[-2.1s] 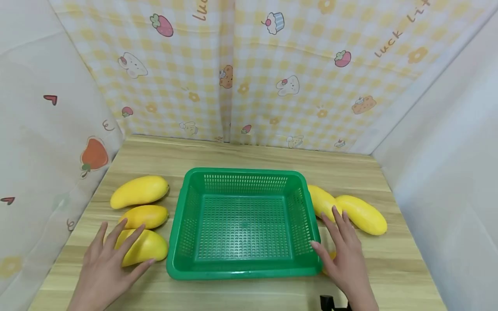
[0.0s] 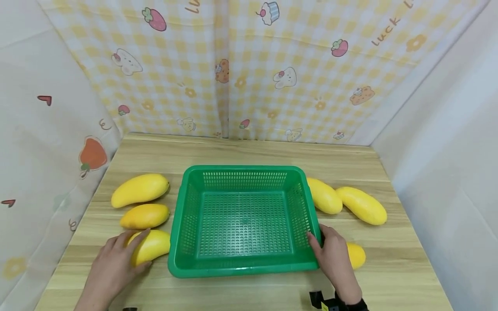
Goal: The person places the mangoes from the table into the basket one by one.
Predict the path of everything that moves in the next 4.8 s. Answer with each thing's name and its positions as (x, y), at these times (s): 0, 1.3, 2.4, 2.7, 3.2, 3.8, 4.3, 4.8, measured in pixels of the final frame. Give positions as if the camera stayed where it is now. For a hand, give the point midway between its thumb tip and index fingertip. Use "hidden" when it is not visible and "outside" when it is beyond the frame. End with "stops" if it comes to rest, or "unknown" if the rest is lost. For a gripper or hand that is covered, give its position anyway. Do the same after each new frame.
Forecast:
plump yellow mango: (146, 246) (170, 209) (223, 182) (229, 183) (234, 190) (229, 194) (225, 197) (224, 200)
left hand: (145, 251) (165, 210) (219, 184) (227, 184) (233, 192) (231, 195) (230, 197) (229, 200)

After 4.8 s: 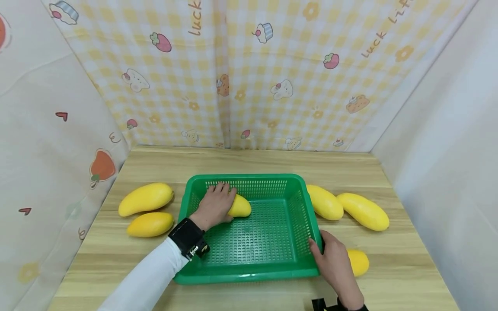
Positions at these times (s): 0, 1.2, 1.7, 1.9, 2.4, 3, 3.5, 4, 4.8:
left hand: (231, 206) (229, 209) (217, 199) (204, 198) (174, 196) (160, 216) (157, 224) stops

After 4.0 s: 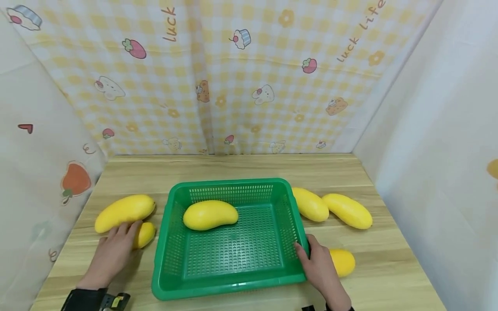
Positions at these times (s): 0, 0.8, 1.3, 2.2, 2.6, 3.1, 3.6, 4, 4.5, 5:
small orange-yellow mango: (133, 236) (132, 237) (130, 222) (164, 202) (180, 199) (206, 200) (230, 199) (242, 201) (251, 202) (256, 204)
left hand: (135, 239) (135, 239) (130, 225) (166, 204) (182, 201) (209, 200) (233, 201) (245, 200) (255, 204) (259, 205)

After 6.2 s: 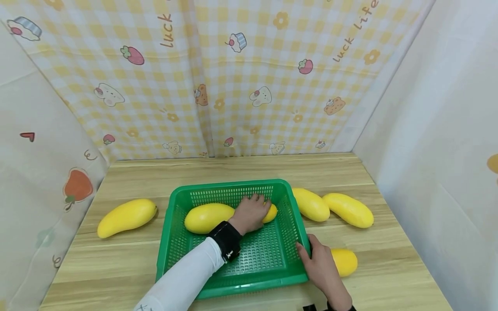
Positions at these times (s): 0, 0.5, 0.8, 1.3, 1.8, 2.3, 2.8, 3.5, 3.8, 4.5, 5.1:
left hand: (265, 214) (264, 215) (264, 214) (258, 211) (246, 205) (219, 197) (175, 192) (144, 206) (138, 213) (132, 217) (131, 218)

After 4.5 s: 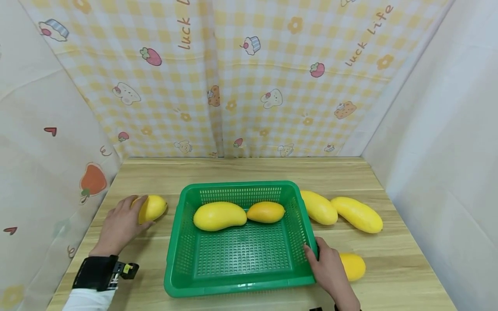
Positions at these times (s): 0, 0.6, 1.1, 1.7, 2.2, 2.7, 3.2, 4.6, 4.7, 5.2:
long yellow mango: (141, 212) (142, 213) (142, 215) (142, 216) (139, 207) (149, 195) (181, 190) (227, 221) (227, 222) (226, 234)
left hand: (144, 212) (143, 213) (145, 215) (145, 218) (142, 207) (152, 194) (185, 191) (235, 222) (235, 223) (236, 233)

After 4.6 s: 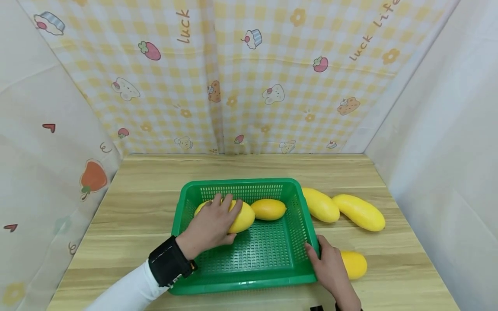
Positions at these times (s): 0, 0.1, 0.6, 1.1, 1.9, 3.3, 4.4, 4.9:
long yellow mango: (227, 219) (227, 220) (226, 232) (226, 234) (227, 237) (221, 241) stops
left hand: (235, 220) (236, 221) (236, 231) (237, 232) (239, 234) (240, 245) (206, 233) (173, 229)

